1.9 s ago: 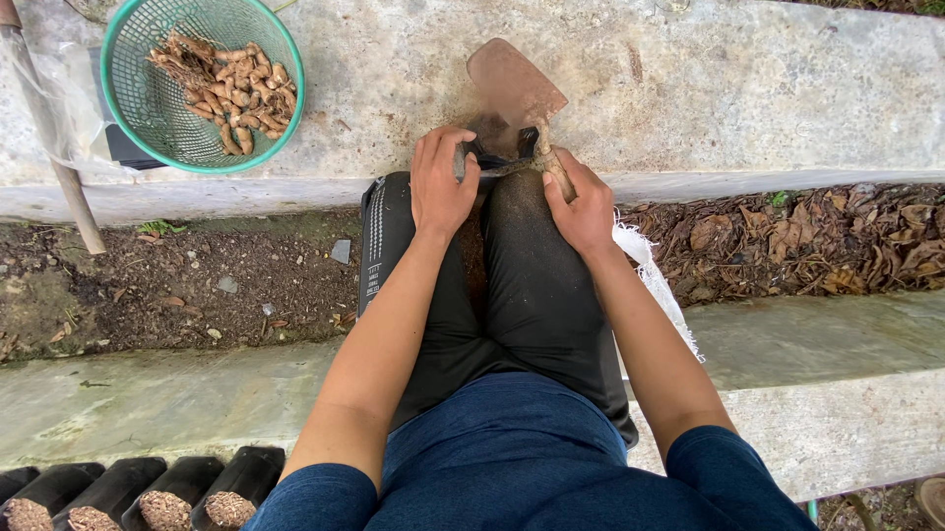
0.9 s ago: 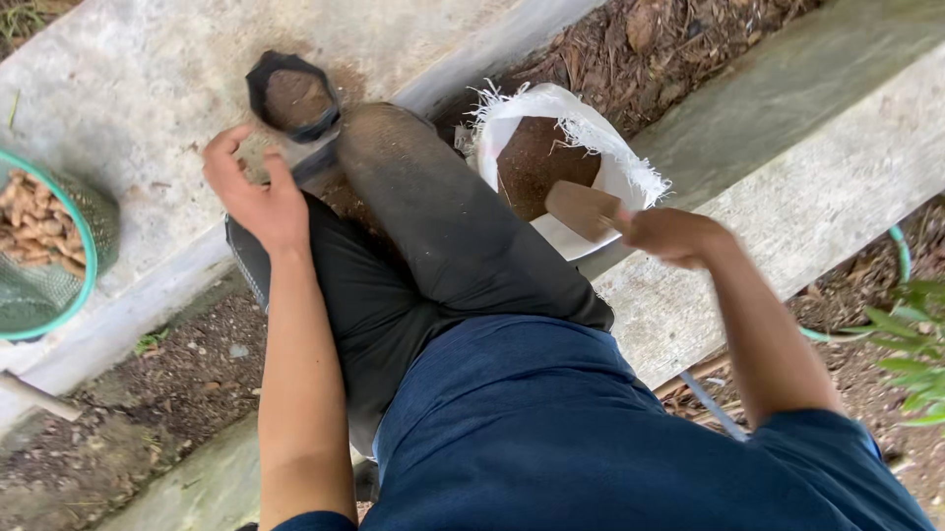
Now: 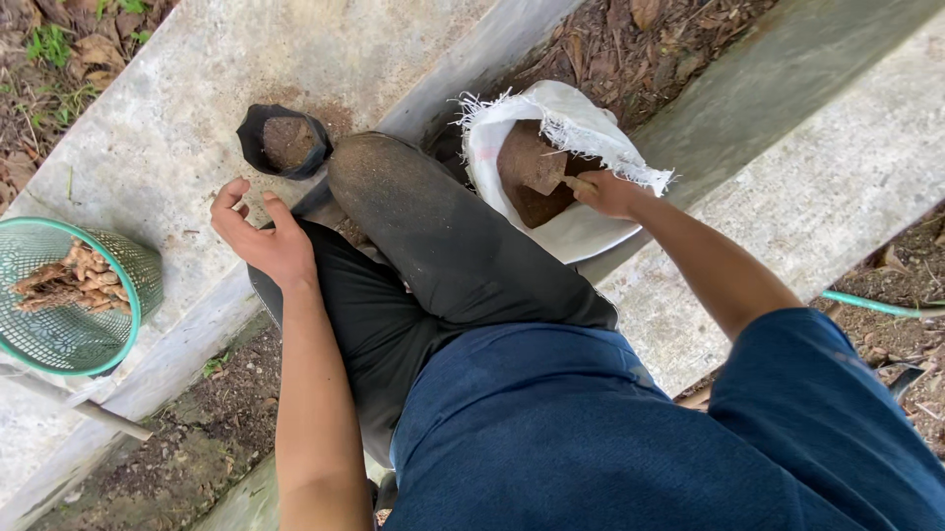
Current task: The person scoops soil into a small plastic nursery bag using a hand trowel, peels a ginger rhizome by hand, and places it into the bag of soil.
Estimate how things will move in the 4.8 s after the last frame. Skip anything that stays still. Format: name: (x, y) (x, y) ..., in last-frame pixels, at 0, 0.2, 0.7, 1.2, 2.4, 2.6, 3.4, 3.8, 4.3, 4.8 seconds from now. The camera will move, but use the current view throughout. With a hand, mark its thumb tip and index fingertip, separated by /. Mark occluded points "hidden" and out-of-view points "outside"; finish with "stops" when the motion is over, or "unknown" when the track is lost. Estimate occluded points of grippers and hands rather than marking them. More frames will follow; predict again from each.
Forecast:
rusty hand trowel with wooden handle: (543, 168) (561, 175) (596, 198) (603, 203) (275, 92) (272, 92) (263, 91) (264, 98) (491, 144) (565, 164)
left hand: (262, 195)/(241, 184) (257, 196)/(237, 185) (253, 214)/(232, 204) (252, 214)/(232, 205) (263, 193)/(254, 181) (261, 196)/(256, 183) (262, 195)/(259, 185) (260, 195)/(257, 183) (276, 191)/(264, 181) (258, 200)/(250, 188)
right hand: (574, 186)/(572, 178) (601, 200)/(595, 181) (635, 240)/(632, 220) (644, 239)/(640, 217) (356, 130)/(345, 114) (356, 130)/(344, 113) (353, 130)/(333, 108) (351, 141)/(331, 112) (555, 171)/(548, 148) (579, 203)/(583, 207)

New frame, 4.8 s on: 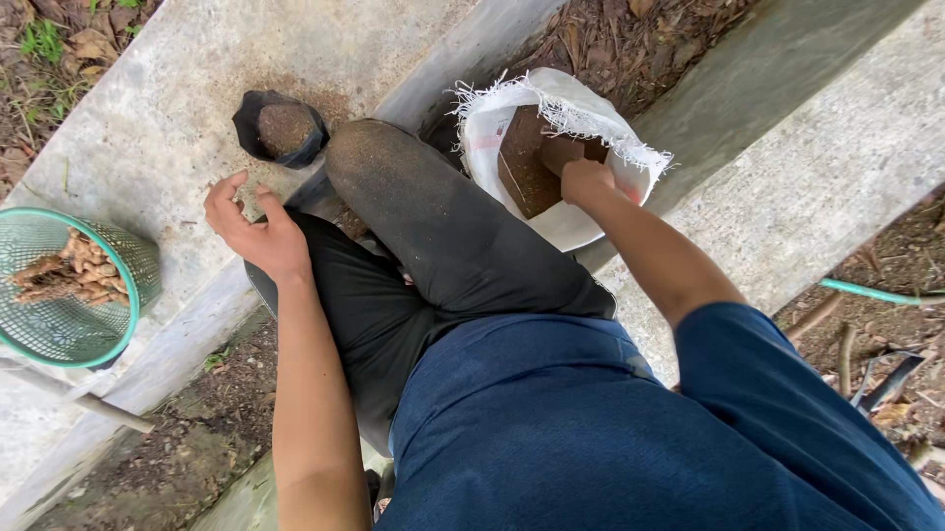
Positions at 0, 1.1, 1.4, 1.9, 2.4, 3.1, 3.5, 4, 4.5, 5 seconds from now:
rusty hand trowel with wooden handle: (563, 155) (560, 183) (527, 172) (538, 164) (563, 166) (596, 192) (601, 197) (597, 202) (603, 165) (308, 65)
left hand: (252, 191)/(243, 178) (263, 185)/(248, 171) (269, 188)/(254, 175) (270, 189)/(255, 176) (254, 197)/(236, 184) (242, 214)/(218, 207) (250, 208)/(229, 199) (249, 216)/(234, 205) (250, 206)/(226, 196) (258, 208)/(236, 196)
right hand: (577, 194)/(581, 199) (577, 211)/(579, 217) (526, 189)/(525, 203) (558, 182)/(557, 176) (605, 208)/(601, 182) (635, 240)/(628, 216) (642, 245)/(634, 221) (639, 244)/(635, 220) (648, 213)/(638, 190) (396, 123)/(379, 92)

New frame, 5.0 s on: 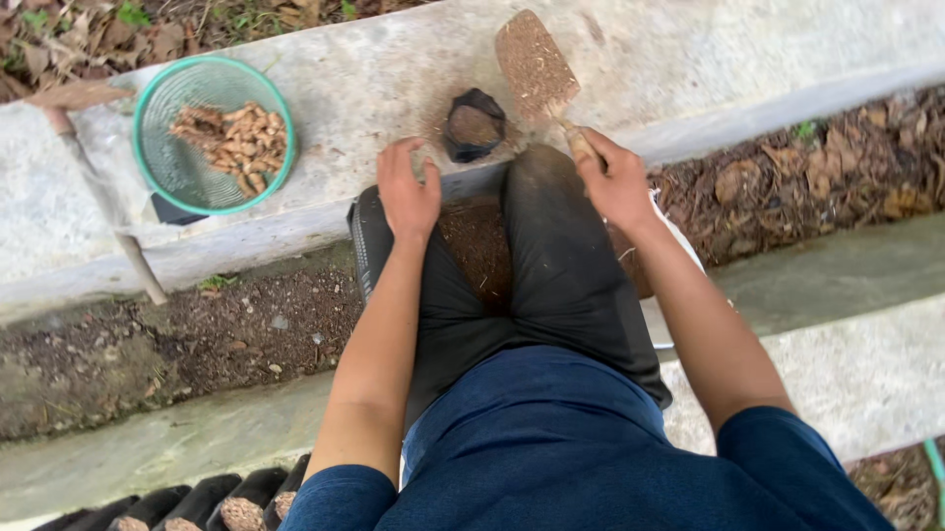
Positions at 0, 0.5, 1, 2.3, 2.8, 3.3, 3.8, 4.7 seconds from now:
rusty hand trowel with wooden handle: (543, 84) (496, 71) (493, 64) (624, 113) (634, 266) (640, 267) (600, 260) (656, 285)
right hand: (578, 156)/(576, 130) (533, 137)/(533, 109) (528, 139)/(531, 108) (665, 173)/(657, 152) (629, 302)/(630, 305) (636, 282)/(636, 282) (591, 292)/(593, 284) (676, 329)/(674, 322)

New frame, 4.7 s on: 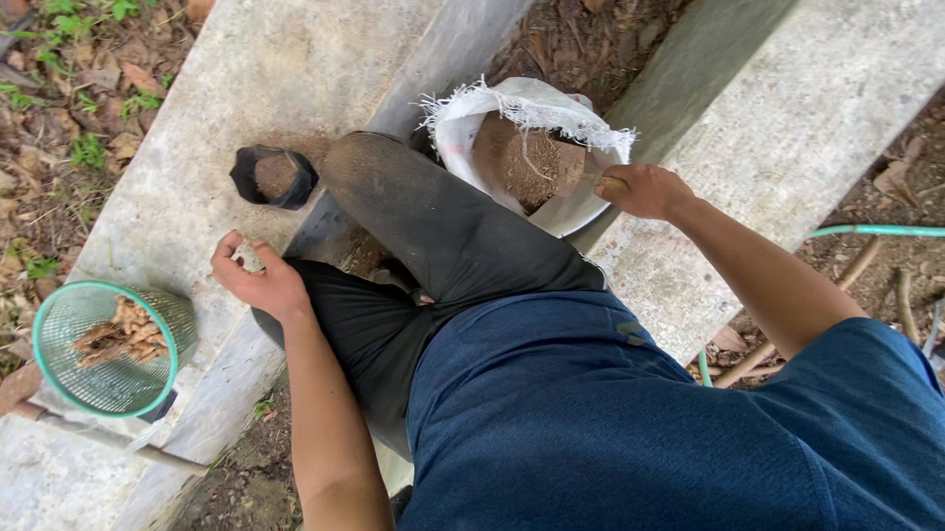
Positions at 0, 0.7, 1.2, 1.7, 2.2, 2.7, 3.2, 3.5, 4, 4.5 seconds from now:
rusty hand trowel with wooden handle: (557, 165) (598, 160) (362, 116) (247, 141) (225, 137) (234, 64) (235, 55) (268, 28) (591, 183) hidden
left hand: (254, 244)/(238, 239) (248, 244)/(231, 237) (257, 243)/(232, 236) (252, 243)/(234, 232) (249, 240)/(232, 230) (244, 168)/(251, 159) (252, 171)/(264, 173) (235, 358)/(243, 361) (231, 389)/(236, 391) (262, 314)/(247, 311)
right hand: (598, 192)/(600, 182) (661, 187)/(658, 181) (429, 115)/(429, 105) (316, 158)/(315, 143) (302, 161)/(295, 143) (310, 131)/(306, 106) (312, 120)/(307, 97) (339, 106)/(333, 89) (621, 198)/(637, 192) (534, 170)/(546, 171)

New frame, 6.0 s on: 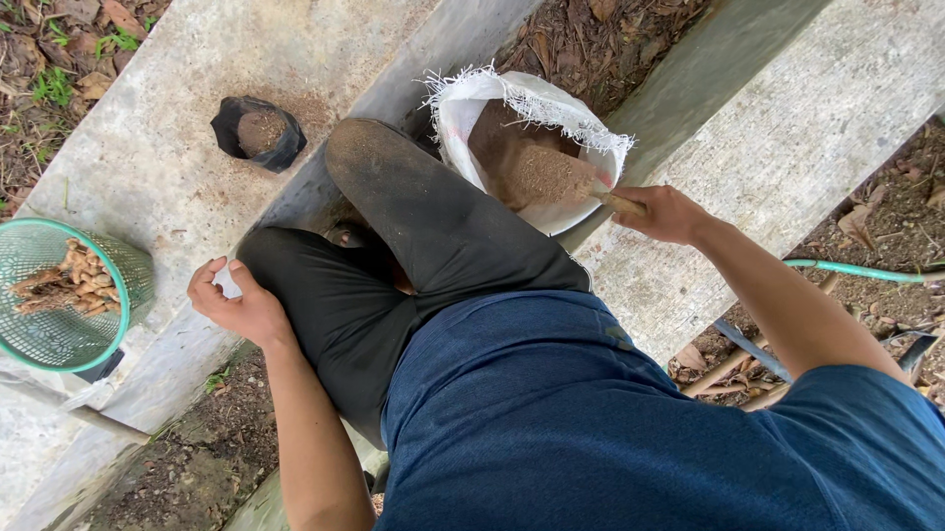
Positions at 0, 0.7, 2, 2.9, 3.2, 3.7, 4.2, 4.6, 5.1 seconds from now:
rusty hand trowel with wooden handle: (569, 178) (383, 84) (526, 110) (515, 170) (497, 174) (522, 161) (565, 184) (575, 194) (529, 177)
small black plastic nursery bag: (258, 133) (258, 133) (262, 123) (268, 150) (259, 142) stops
left hand: (230, 263)/(221, 264) (222, 180)/(235, 184) (256, 140)/(266, 121) (260, 155)/(261, 150) (234, 143)/(233, 131) (219, 230)/(184, 229) (217, 239)/(186, 238) (225, 237)/(196, 235) (241, 241)/(214, 237)
right hand: (613, 220)/(608, 195) (460, 79)/(436, 52) (591, 112)/(600, 122) (537, 194)/(539, 199) (510, 190)/(512, 202) (564, 188)/(555, 169) (609, 216)/(603, 194) (618, 222)/(609, 210) (537, 198)/(546, 201)

